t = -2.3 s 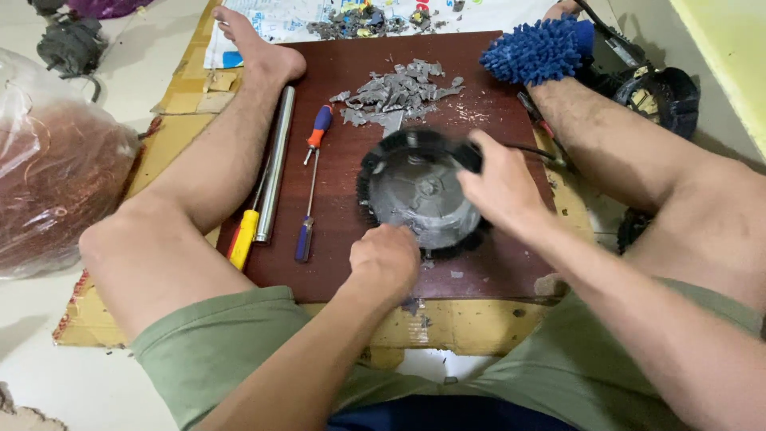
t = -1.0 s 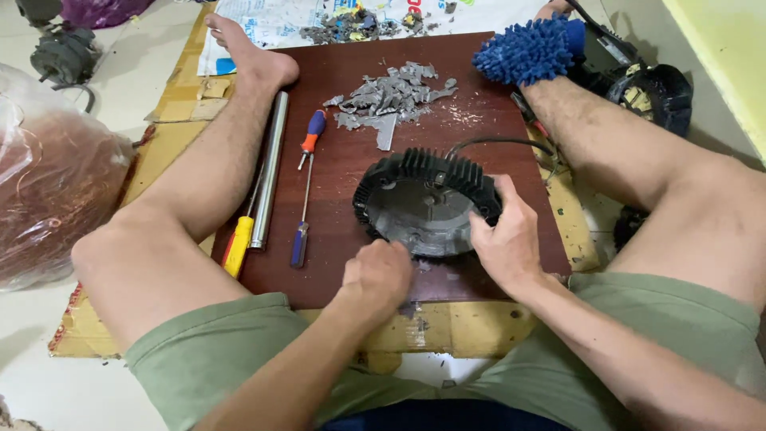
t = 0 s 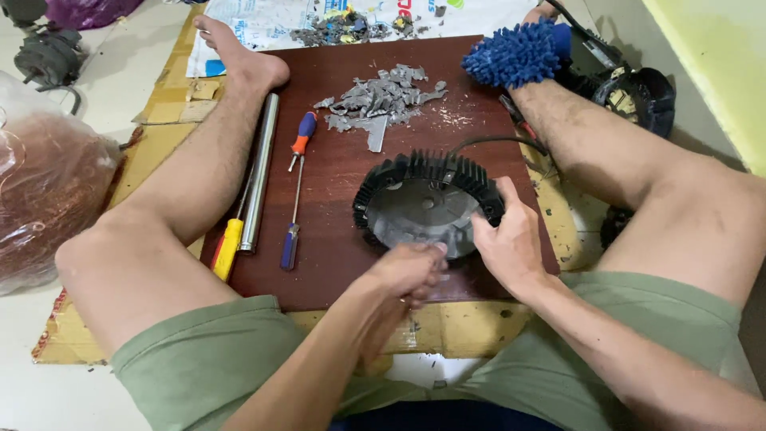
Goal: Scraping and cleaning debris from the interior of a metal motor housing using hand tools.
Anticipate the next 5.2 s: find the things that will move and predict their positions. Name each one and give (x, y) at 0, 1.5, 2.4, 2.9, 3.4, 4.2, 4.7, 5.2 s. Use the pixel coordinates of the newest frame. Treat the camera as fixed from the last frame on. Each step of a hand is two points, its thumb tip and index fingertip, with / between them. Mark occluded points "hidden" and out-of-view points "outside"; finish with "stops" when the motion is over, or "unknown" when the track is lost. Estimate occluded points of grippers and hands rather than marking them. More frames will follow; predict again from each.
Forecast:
black finned motor housing with cable: (427, 206) (409, 201) (405, 211) (391, 199) (389, 204) (387, 199) (395, 195) (389, 203)
wooden-handled scraping knife: (395, 309) hidden hidden hidden hidden hidden hidden (371, 286)
left hand: (448, 256)/(449, 274) (373, 254)/(374, 261) (385, 260)/(381, 275) (372, 254)/(372, 263) (353, 244)/(348, 258) (344, 232)/(342, 242) (362, 239)/(368, 245) (385, 266)/(381, 273)
right hand: (479, 216)/(484, 190) (454, 210)/(466, 185) (451, 221)/(464, 198) (434, 200)/(444, 169) (430, 210)/(439, 180) (429, 197)/(439, 167) (436, 188)/(448, 161) (430, 201)/(440, 171)

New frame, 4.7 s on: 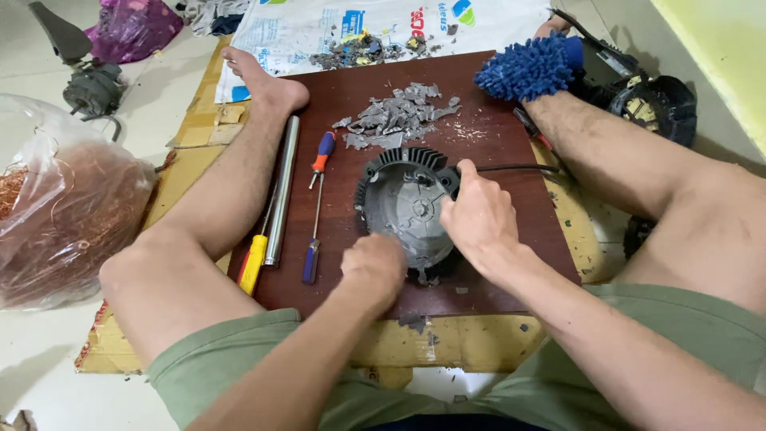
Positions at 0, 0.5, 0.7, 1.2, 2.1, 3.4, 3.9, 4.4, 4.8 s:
black finned motor housing with cable: (407, 211) (401, 219) (408, 219) (403, 225) (411, 231) (449, 205) (434, 209) (440, 205) (445, 200)
wooden-handled scraping knife: hidden (386, 299) (374, 320) (376, 327) hidden (423, 257) (412, 286) (402, 312) (403, 312)
left hand: (377, 253)/(383, 259) (400, 280)/(396, 286) (383, 254)/(382, 266) (402, 285)/(403, 295) (401, 290)/(390, 296) (422, 261)/(411, 274) (426, 263)/(423, 275) (423, 255)/(420, 269) (402, 248)/(403, 258)
right hand: (447, 203)/(458, 176) (441, 216)/(449, 186) (450, 216)/(462, 184) (447, 227)/(456, 197) (457, 229)/(468, 204) (466, 170)/(485, 165) (471, 202)/(491, 173) (473, 197)/(496, 176) (476, 195)/(498, 172)

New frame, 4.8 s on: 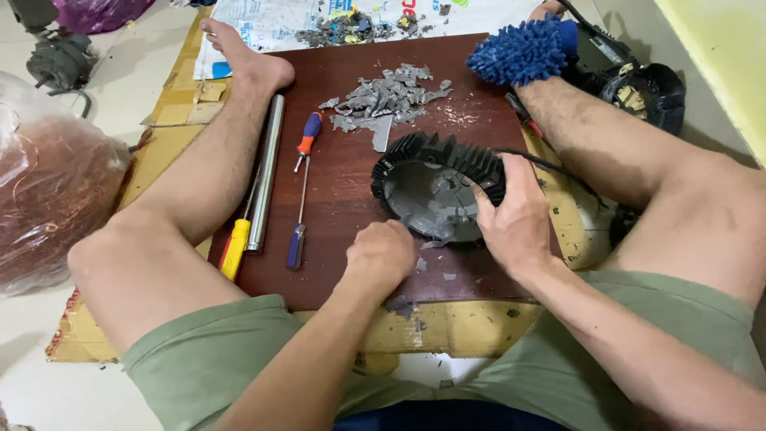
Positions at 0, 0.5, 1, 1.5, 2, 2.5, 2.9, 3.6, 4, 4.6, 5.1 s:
black finned motor housing with cable: (437, 188) (438, 192) (440, 193) (435, 197) (428, 196) (429, 200) (428, 199) (426, 200) (417, 199) (416, 196) (411, 200)
wooden-handled scraping knife: (391, 302) (392, 301) (393, 301) (408, 298) hidden hidden hidden (403, 299) hidden hidden hidden
left hand: (391, 237)/(392, 248) (412, 246)/(408, 257) (433, 254)/(421, 274) (420, 260)/(411, 268) (415, 241)/(410, 259) (403, 251)/(407, 263) (409, 247)/(411, 256) (418, 257)/(415, 264) (411, 246)/(416, 258) (411, 237)/(412, 252) (413, 261)/(411, 271)
right hand: (469, 183)/(492, 159) (472, 183)/(499, 164) (474, 183)/(501, 165) (471, 191)/(495, 167) (467, 199)/(488, 175) (467, 200)/(489, 178) (468, 200)/(489, 178) (464, 198)/(486, 175) (453, 201)/(474, 174) (450, 195)/(472, 172) (450, 198)/(467, 173)

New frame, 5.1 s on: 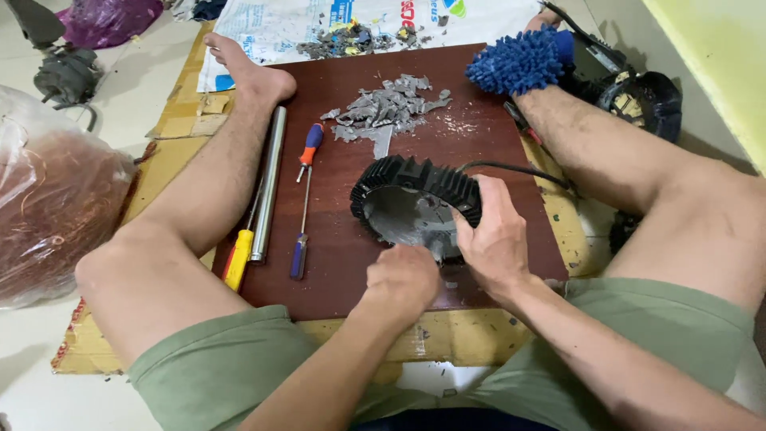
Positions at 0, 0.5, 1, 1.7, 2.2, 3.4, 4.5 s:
left hand: (417, 268)/(415, 277) (405, 264)/(407, 281) (435, 277)/(425, 282) (418, 276)/(409, 288) (410, 271)/(402, 286) (422, 267)/(414, 277) (384, 270)/(382, 278)

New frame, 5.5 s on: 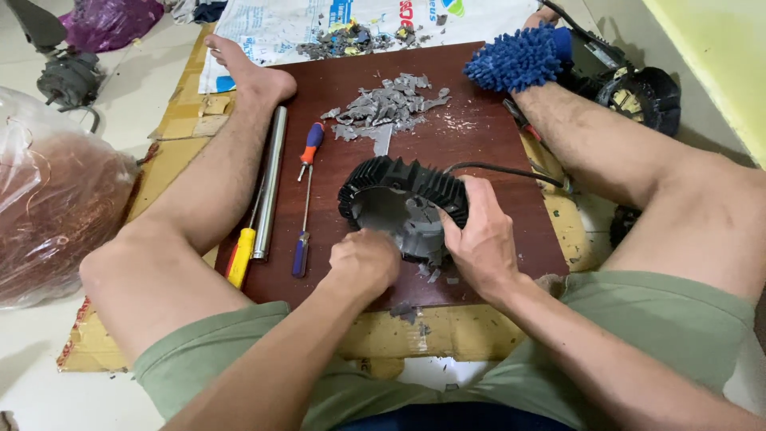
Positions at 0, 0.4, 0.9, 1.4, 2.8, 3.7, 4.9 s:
black finned motor housing with cable: (402, 210) (402, 209) (404, 209) (406, 210) (406, 202) (423, 189) (428, 193)
wooden-handled scraping knife: hidden hidden hidden hidden (396, 301) hidden (395, 284)
left hand: (382, 244)/(376, 250) (381, 254)/(379, 266) (372, 255)/(370, 266) (406, 268)/(391, 278) (416, 260)/(425, 265) (423, 240)/(420, 246) (429, 250)/(431, 265)
right hand: (439, 207)/(456, 181) (439, 209)/(456, 183) (442, 209)/(459, 182) (441, 208)/(459, 183) (441, 198)/(457, 172) (453, 182)/(476, 167) (457, 186)/(478, 166)

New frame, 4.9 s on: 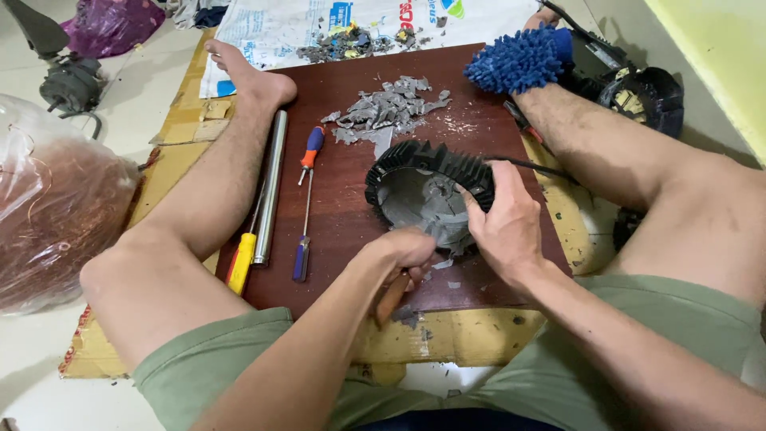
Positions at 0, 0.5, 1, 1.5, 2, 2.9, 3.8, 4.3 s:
black finned motor housing with cable: (429, 196) (428, 200) (420, 207) (419, 207) (414, 211) (423, 206) (473, 213) (431, 208)
left hand: (431, 252)/(433, 268) (400, 252)/(399, 256) (410, 254)/(398, 259) (386, 253)/(383, 262) (381, 249)/(377, 267) (406, 266)/(411, 275) (439, 272)/(434, 285) (388, 251)/(393, 261)
right hand: (458, 189)/(479, 169) (459, 189)/(482, 172) (450, 199)/(472, 178) (454, 206)/(473, 180) (448, 209)/(470, 186) (455, 205)/(481, 192) (515, 201)/(522, 190) (482, 208)/(484, 179)

